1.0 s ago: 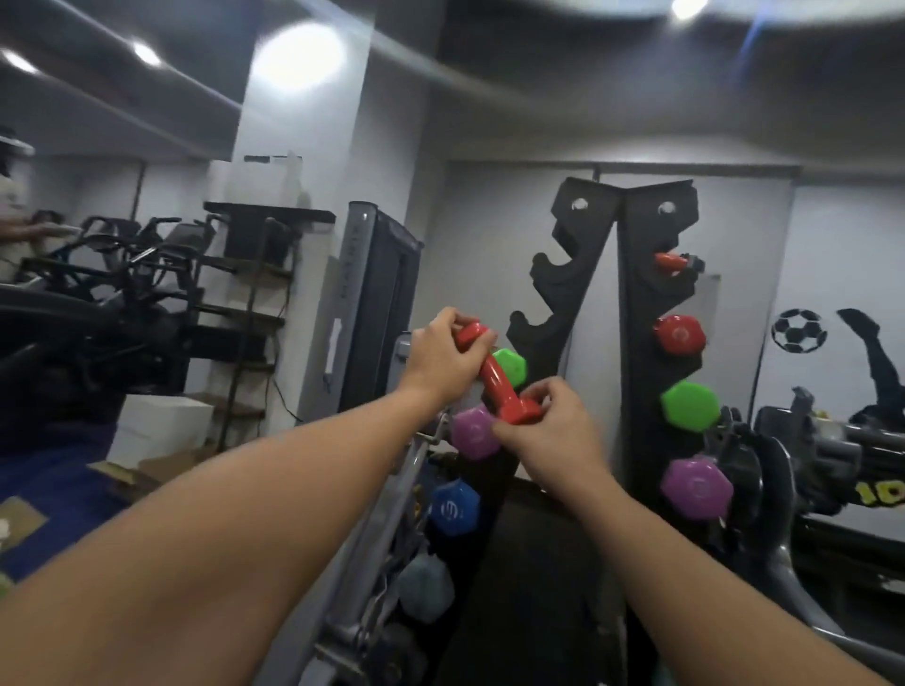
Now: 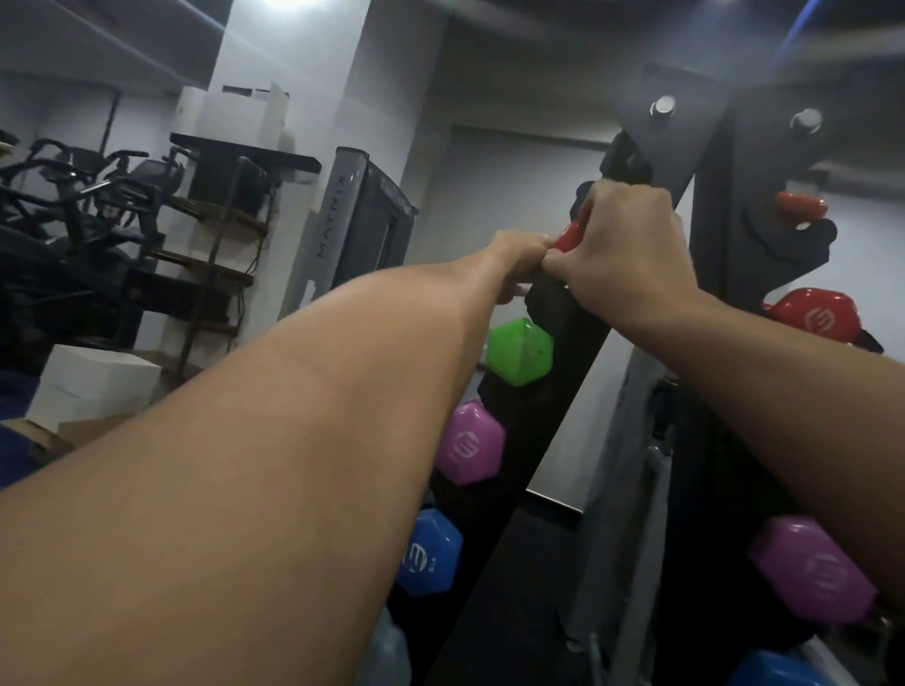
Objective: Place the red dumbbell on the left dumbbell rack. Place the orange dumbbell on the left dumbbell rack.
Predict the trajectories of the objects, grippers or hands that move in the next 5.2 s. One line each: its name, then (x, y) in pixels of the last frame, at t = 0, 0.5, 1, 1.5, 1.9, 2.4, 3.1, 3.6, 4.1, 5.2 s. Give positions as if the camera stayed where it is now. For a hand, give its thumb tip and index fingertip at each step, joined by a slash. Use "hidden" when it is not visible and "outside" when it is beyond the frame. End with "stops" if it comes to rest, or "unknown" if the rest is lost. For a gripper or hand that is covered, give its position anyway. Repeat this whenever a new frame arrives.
red dumbbell: (568, 236) (568, 267) stops
small orange dumbbell: hidden hidden hidden outside outside outside outside (288, 496) (505, 191) hidden
left hand: (549, 264)/(557, 261) (559, 238)/(559, 279) (530, 305)/(516, 321) outside outside outside outside (301, 433)/(292, 436) (496, 166)/(494, 181) (604, 163)/(629, 185)
right hand: (556, 247)/(585, 228) (566, 304)/(569, 240) (532, 336)/(583, 292) outside outside outside outside (305, 595)/(265, 571) (530, 218)/(523, 179) (620, 171)/(609, 171)

